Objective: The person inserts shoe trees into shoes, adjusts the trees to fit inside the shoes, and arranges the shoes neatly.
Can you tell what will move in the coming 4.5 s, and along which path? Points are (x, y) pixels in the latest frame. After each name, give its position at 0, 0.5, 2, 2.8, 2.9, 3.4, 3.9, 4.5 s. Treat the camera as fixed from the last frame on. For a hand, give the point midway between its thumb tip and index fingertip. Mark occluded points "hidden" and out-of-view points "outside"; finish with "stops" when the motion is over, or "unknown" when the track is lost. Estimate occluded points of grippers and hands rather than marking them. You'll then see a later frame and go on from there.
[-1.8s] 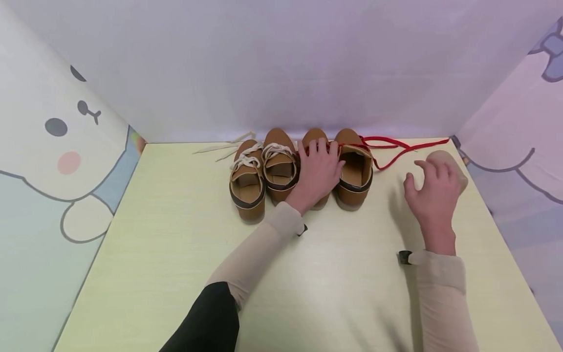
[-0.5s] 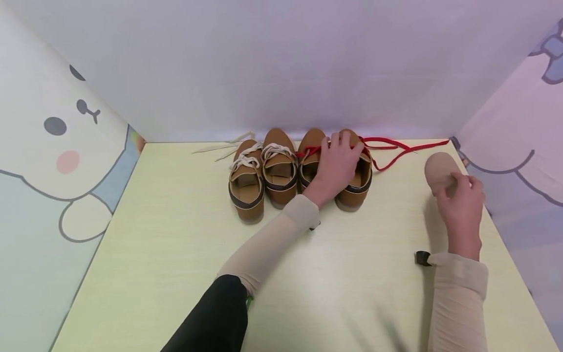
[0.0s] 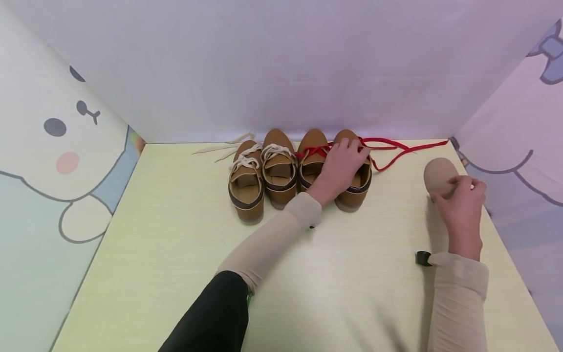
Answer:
beige shoe tree: (442, 177) (441, 179) (408, 183) (394, 188) (392, 188) (375, 186) (365, 181) (356, 176)
left hand: (363, 156) (363, 150) (355, 153) (351, 153) stops
right hand: (451, 188) (446, 187) (415, 191) (407, 193) (405, 193) (385, 189) (370, 181) (361, 172)

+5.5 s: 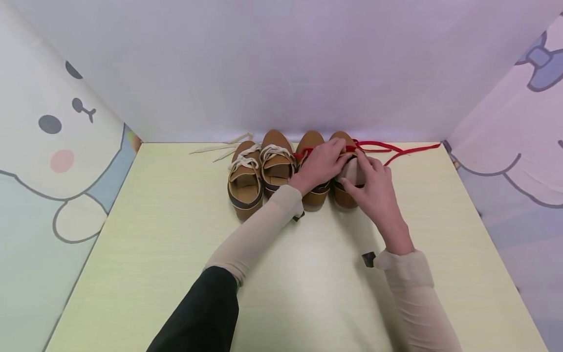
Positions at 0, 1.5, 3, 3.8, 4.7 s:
right hand: (353, 165) (365, 166) stops

